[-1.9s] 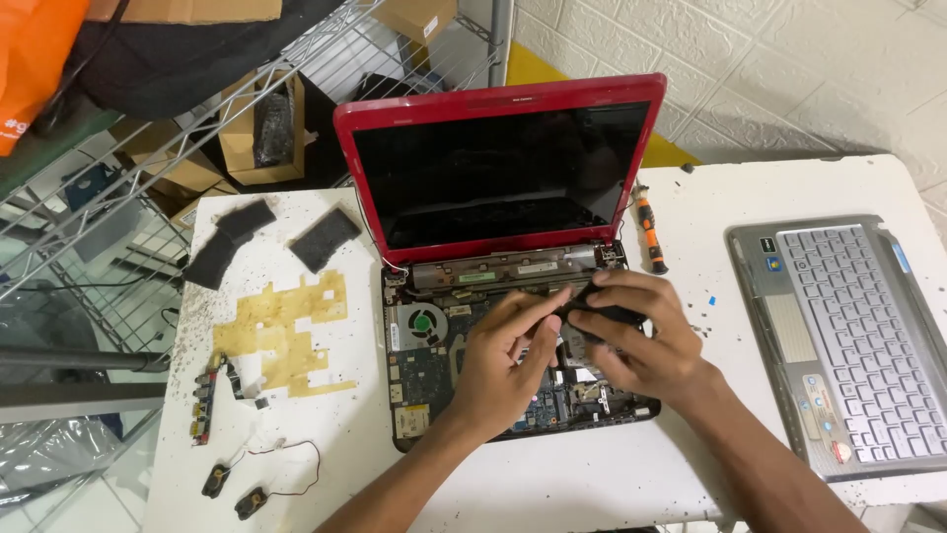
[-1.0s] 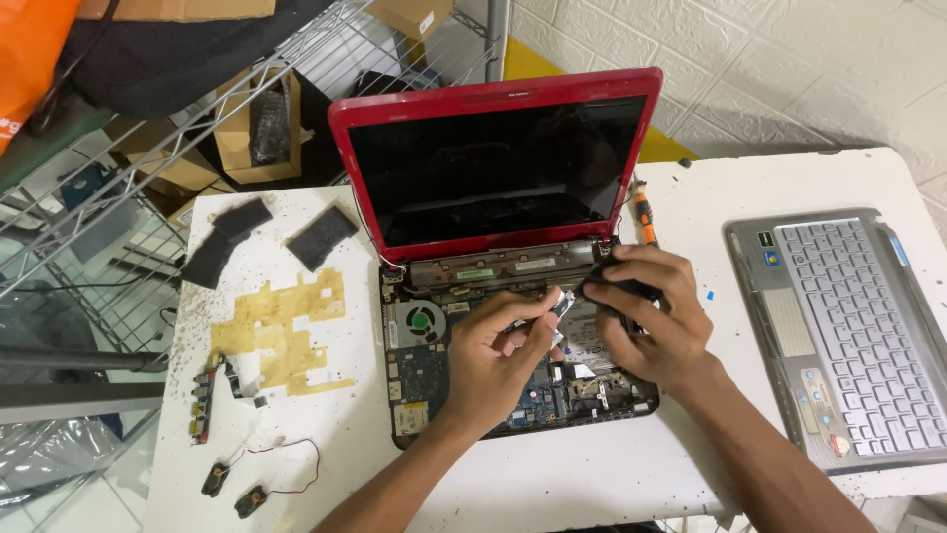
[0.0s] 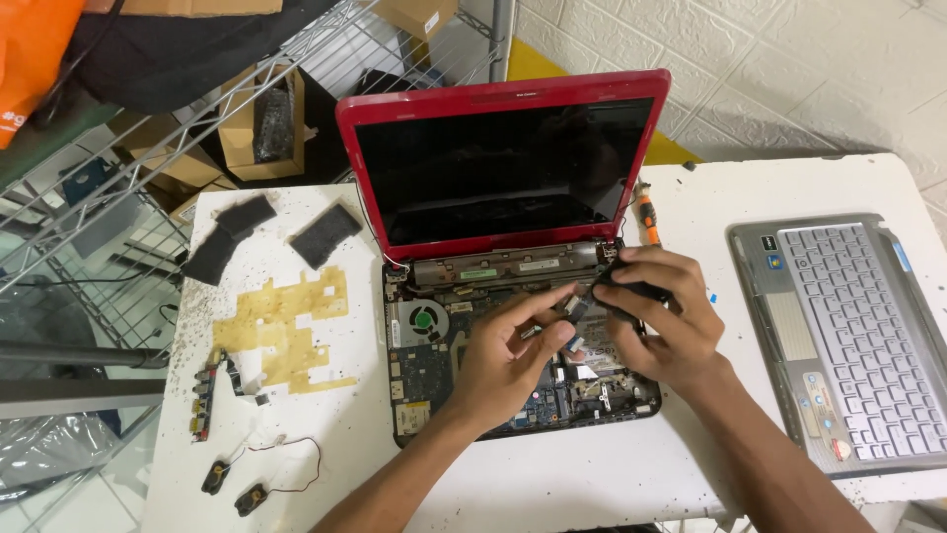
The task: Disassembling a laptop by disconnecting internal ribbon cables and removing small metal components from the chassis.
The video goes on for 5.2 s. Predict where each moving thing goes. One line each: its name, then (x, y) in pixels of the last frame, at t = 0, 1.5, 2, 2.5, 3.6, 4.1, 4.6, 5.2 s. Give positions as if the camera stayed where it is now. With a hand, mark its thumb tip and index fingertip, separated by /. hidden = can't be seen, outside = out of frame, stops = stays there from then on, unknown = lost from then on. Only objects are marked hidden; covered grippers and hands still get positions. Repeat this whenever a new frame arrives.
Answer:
black sponge pad: (627, 293) (610, 313) (597, 313) (594, 318) stops
left hand: (567, 331)/(570, 287) (581, 343)/(574, 289) (575, 349)/(553, 277) (581, 346)/(554, 294) (585, 343)/(560, 302) (585, 351)/(559, 313) (584, 350)/(561, 308) (578, 353)/(558, 286)
right hand: (612, 301)/(598, 299) (598, 326)/(576, 332) (578, 319)/(566, 314) (572, 323)/(566, 315) stops

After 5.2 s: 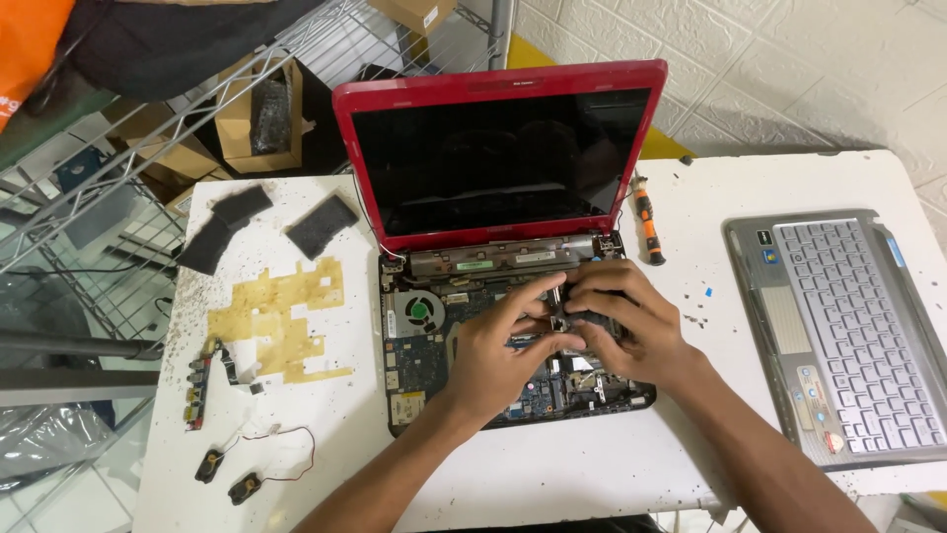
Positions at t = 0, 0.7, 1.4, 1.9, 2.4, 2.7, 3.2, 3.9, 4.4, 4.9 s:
small circuit board with metal ports: (558, 308) (556, 310) (568, 310) (556, 302) (550, 299) (553, 300) (552, 300) (556, 311) (543, 310) (536, 301)
left hand: (571, 341)/(552, 274) (569, 337)/(554, 271) (581, 344)/(566, 270) (567, 327)/(560, 260) (558, 323)/(559, 262) (561, 322)/(560, 262) (564, 329)/(553, 266) (571, 340)/(559, 273) (558, 339)/(562, 274) (547, 313)/(566, 275)
right hand: (572, 309)/(566, 307) (568, 310)/(566, 303) (574, 306)/(570, 306) (569, 294)/(565, 288) (570, 300)/(561, 301) (571, 306)/(562, 307) (580, 296)/(570, 298) (579, 319)/(567, 319) (579, 302)/(571, 302) (567, 327)/(562, 307)

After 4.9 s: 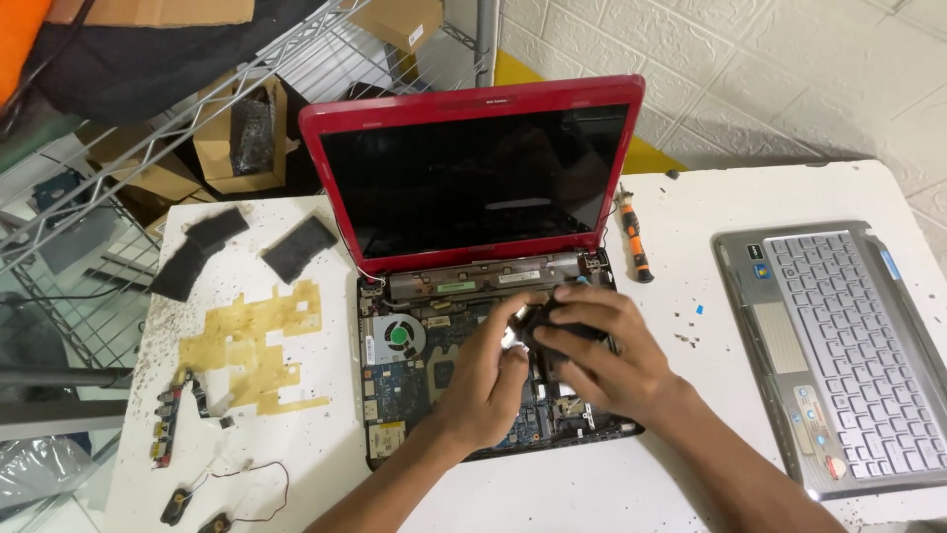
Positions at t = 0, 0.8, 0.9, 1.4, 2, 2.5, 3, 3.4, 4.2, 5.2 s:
black sponge pad: (565, 324) (568, 316) (566, 317) (570, 324) (572, 329) (580, 324) (586, 307) (580, 315) (571, 314) (564, 329)
left hand: (527, 341)/(547, 299) (551, 355)/(537, 283) (548, 357)/(535, 286) (546, 355)/(525, 287) (554, 360)/(532, 293) (557, 365)/(554, 295) (540, 352)/(550, 291) (537, 354)/(547, 300) (546, 348)/(527, 293) (550, 355)/(528, 337)
right hand: (548, 356)/(543, 334) (572, 329)/(541, 322) (569, 330)/(538, 325) (555, 354)/(535, 337) (551, 351)/(539, 338) (559, 348)/(547, 332) (562, 338)/(553, 316) (555, 339)/(546, 326) (559, 316)/(538, 322) (547, 334)/(529, 341)

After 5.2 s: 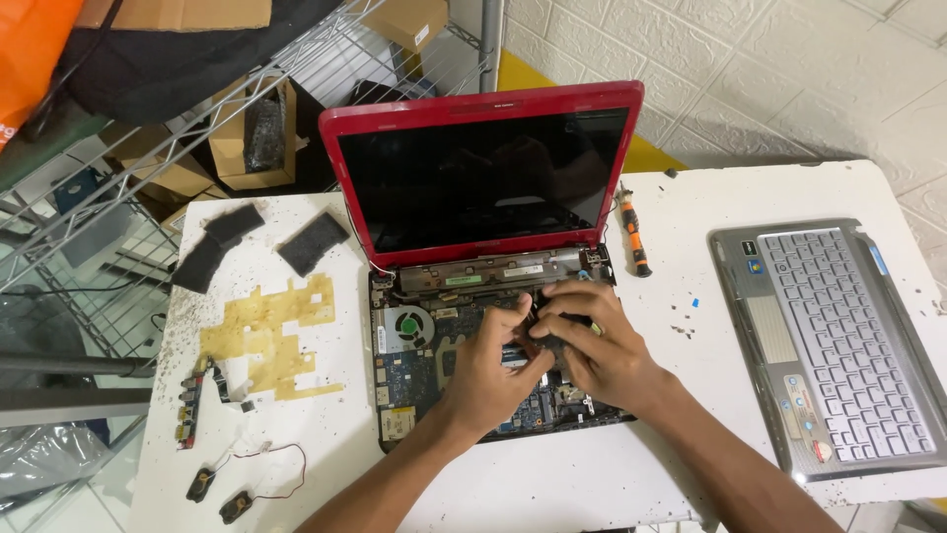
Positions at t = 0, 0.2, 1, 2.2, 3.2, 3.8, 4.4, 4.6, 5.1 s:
black sponge pad: (564, 318) (576, 303) (566, 321) (580, 309) (570, 322) (569, 327) (575, 314) stops
right hand: (548, 324)/(531, 330) (566, 310)/(551, 315) (541, 333)/(531, 336) (561, 316)/(552, 318) (556, 326)/(545, 335) (548, 334)/(535, 340) (558, 321)/(546, 326) (561, 327)/(548, 334) (559, 322)/(548, 326)

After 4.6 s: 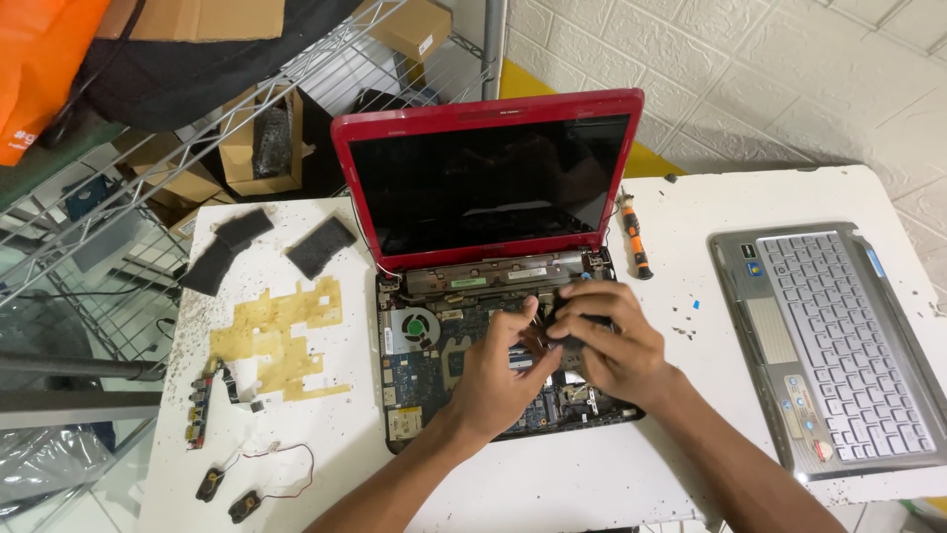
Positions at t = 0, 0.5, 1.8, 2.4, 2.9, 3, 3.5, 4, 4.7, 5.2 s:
black sponge pad: (577, 317) (580, 311) (589, 309) (577, 322) (587, 311) (575, 323) (588, 309) (579, 322) (593, 306) (595, 303)
left hand: (557, 349)/(538, 332) (559, 350)/(539, 330) (561, 349)/(535, 331) (561, 353)/(534, 332) (565, 351)/(539, 328) (566, 359)/(536, 327) (563, 347)/(536, 329) (567, 354)/(543, 313) (565, 347)/(541, 289) (556, 341)/(519, 324)
right hand: (565, 325)/(552, 332) (563, 320)/(552, 324) (571, 311)/(562, 317) (574, 321)/(546, 330) (584, 313)/(558, 319) (562, 338)/(543, 334) (578, 313)/(559, 316) (557, 334)/(549, 329) (573, 315)/(564, 321) (578, 307)/(564, 314)

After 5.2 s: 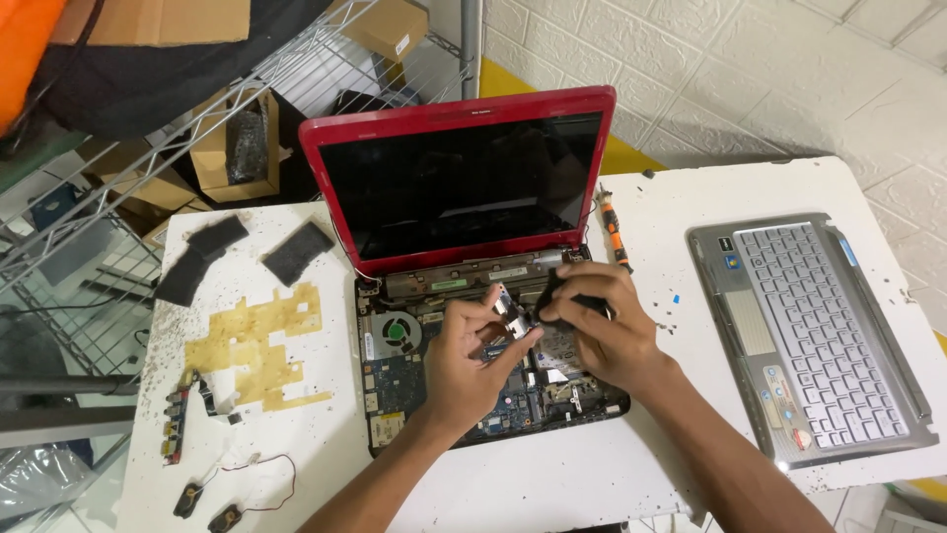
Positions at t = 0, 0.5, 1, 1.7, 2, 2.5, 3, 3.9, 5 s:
black sponge pad: (573, 301) (576, 288) (565, 297) (550, 312) (548, 319) (549, 312) (572, 311) (587, 288) (563, 302)
left hand: (535, 340)/(499, 325) (534, 334)/(499, 322) (530, 331)/(495, 320) (528, 337)/(495, 323) (531, 338)/(500, 321) (532, 339)/(499, 325) (540, 345)/(516, 310) (533, 357)/(526, 299) (530, 340)/(496, 335)
right hand: (556, 305)/(542, 314) (563, 293)/(545, 301) (553, 317)/(536, 313) (542, 331)/(524, 328) (535, 334)/(518, 336) (538, 330)/(518, 330) (560, 321)/(539, 327) (567, 299)/(554, 294) (547, 323)/(535, 323)

